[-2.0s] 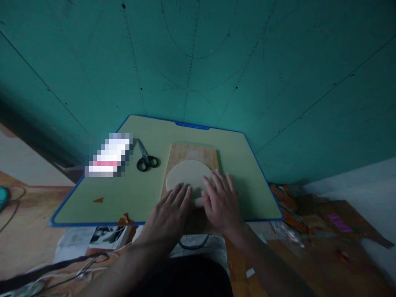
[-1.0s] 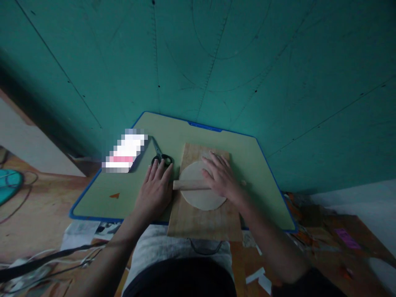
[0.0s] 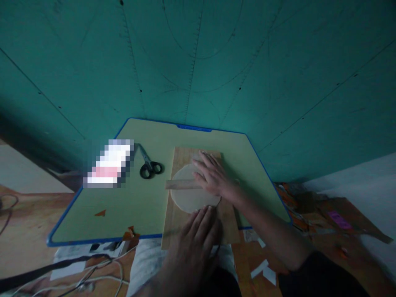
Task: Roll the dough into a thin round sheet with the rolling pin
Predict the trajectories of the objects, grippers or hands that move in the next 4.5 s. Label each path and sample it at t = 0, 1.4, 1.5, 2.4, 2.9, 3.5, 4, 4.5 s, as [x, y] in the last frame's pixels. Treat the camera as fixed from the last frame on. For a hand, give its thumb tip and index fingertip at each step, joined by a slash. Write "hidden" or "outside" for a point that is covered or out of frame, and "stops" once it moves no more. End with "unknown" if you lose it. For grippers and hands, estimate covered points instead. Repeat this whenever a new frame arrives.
wooden rolling pin: [203, 184] [197, 169] [198, 178] [210, 158] [261, 174] [268, 184] [268, 188] [256, 187]
round sheet of dough: [195, 189] [195, 189] [195, 189] [195, 189] [193, 187] [192, 188] [198, 183] [198, 180]
left hand: [216, 250]/[220, 220] [217, 241]/[225, 214] [218, 242]/[225, 215] [203, 213]/[203, 191] [186, 170]/[178, 168] [190, 163]/[183, 165] [212, 168]/[209, 158] [214, 198]/[213, 190]
right hand: [193, 172]/[191, 160] [184, 159]/[184, 149] [183, 178]/[181, 163] [203, 159]/[203, 156] [259, 162]/[252, 170] [270, 170]/[255, 170] [269, 171]/[254, 172] [254, 170]/[244, 173]

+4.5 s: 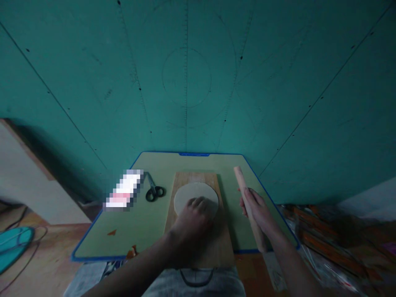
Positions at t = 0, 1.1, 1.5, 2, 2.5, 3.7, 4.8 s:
wooden rolling pin: [249, 206] [196, 211] [192, 211] [191, 211] [190, 206] [193, 211] [194, 207]
left hand: [211, 220]/[212, 212] [211, 260]/[218, 248] [216, 275]/[220, 244] [220, 286]/[219, 249] [196, 258]/[208, 240] [205, 211]/[206, 194] [208, 208]/[209, 190]
right hand: [243, 189]/[238, 194] [186, 213]/[183, 205] [177, 212]/[175, 195] [176, 210]/[176, 192] [182, 195]/[181, 182] [178, 272]/[180, 246] [223, 209]/[217, 196]

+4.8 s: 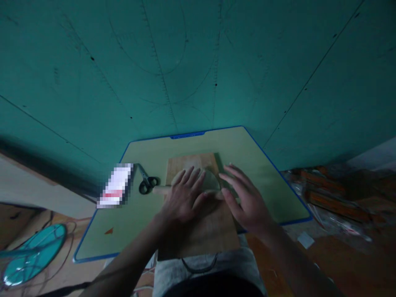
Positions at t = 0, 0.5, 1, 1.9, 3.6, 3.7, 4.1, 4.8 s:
wooden rolling pin: [191, 193] [197, 180] [197, 180] [204, 176] [204, 170] [203, 165] [206, 175] [201, 172]
left hand: [206, 192]/[205, 172] [208, 169]/[205, 158] [189, 161]/[186, 152] [198, 152]/[192, 147] [198, 155]/[196, 151] [198, 148]/[196, 146] [199, 164]/[193, 155] [199, 173]/[196, 164]
right hand: [221, 193]/[213, 179] [212, 175]/[211, 166] [212, 171]/[212, 162] [219, 171]/[216, 164] [214, 158]/[218, 158] [215, 150]/[218, 152] [216, 165]/[217, 162] [217, 163]/[215, 156]

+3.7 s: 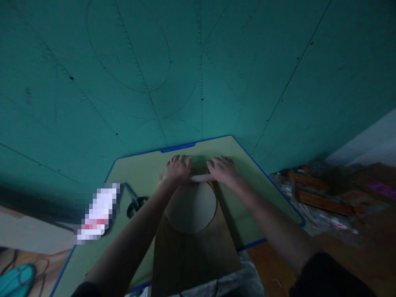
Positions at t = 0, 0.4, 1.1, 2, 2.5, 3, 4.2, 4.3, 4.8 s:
wooden rolling pin: [197, 178] [200, 189] [195, 186] [118, 212] [118, 215] [120, 217] [189, 233] [193, 232] [189, 205]
round sheet of dough: [191, 206] [191, 206] [191, 206] [192, 203] [191, 216] [193, 213] stops
left hand: [190, 161]/[188, 159] [192, 178]/[185, 168] [192, 188]/[189, 178] [120, 220]/[127, 228] [115, 228]/[125, 236] [120, 227]/[129, 234] [175, 237]/[179, 230] [182, 237]/[184, 226] [180, 190]/[172, 183]
right hand: [207, 162]/[210, 163] [209, 178]/[210, 174] [210, 176]/[208, 168] [178, 193]/[178, 184] [170, 223]/[167, 203] [187, 194]/[184, 182] [216, 212]/[209, 202] [212, 213]/[206, 202] [206, 177]/[202, 169]

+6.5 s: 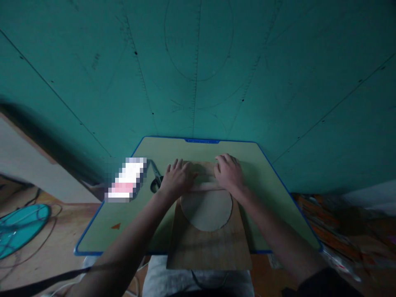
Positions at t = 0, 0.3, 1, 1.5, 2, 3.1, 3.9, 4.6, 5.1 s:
wooden rolling pin: [202, 186] [200, 185] [199, 172] [204, 198] [206, 214] [204, 202] [197, 205] [185, 184] [206, 195]
left hand: [196, 175]/[190, 166] [193, 170]/[189, 166] [194, 159]/[189, 160] [200, 219]/[200, 197] [197, 253]/[207, 226] [208, 233]/[204, 206] [191, 219]/[192, 201] [176, 171]/[172, 169] [194, 195]/[191, 179]
right hand: [217, 165]/[214, 162] [211, 172]/[209, 168] [208, 153]/[207, 153] [218, 190]/[213, 180] [227, 206]/[221, 194] [208, 182]/[202, 172] [204, 187]/[200, 178] [188, 163]/[189, 155] [217, 213]/[214, 192]

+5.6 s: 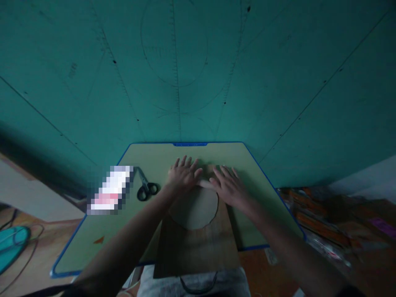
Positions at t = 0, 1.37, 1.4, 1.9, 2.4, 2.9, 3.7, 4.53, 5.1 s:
wooden rolling pin: [205, 184] [196, 185] [195, 189] [193, 194] [187, 210] [186, 222] [169, 223] [193, 211] [204, 204]
left hand: [200, 170]/[197, 161] [189, 183]/[184, 175] [189, 189]/[184, 179] [181, 173]/[182, 173] [176, 205]/[176, 189] [175, 215]/[177, 193] [162, 196]/[164, 187] [194, 184]/[195, 177] [214, 174]/[213, 173]
right hand: [210, 180]/[212, 169] [203, 180]/[205, 171] [203, 186]/[205, 175] [203, 195]/[204, 183] [193, 202]/[194, 186] [193, 214]/[194, 194] [162, 247]/[166, 212] [200, 258]/[185, 231] [205, 250]/[196, 222]

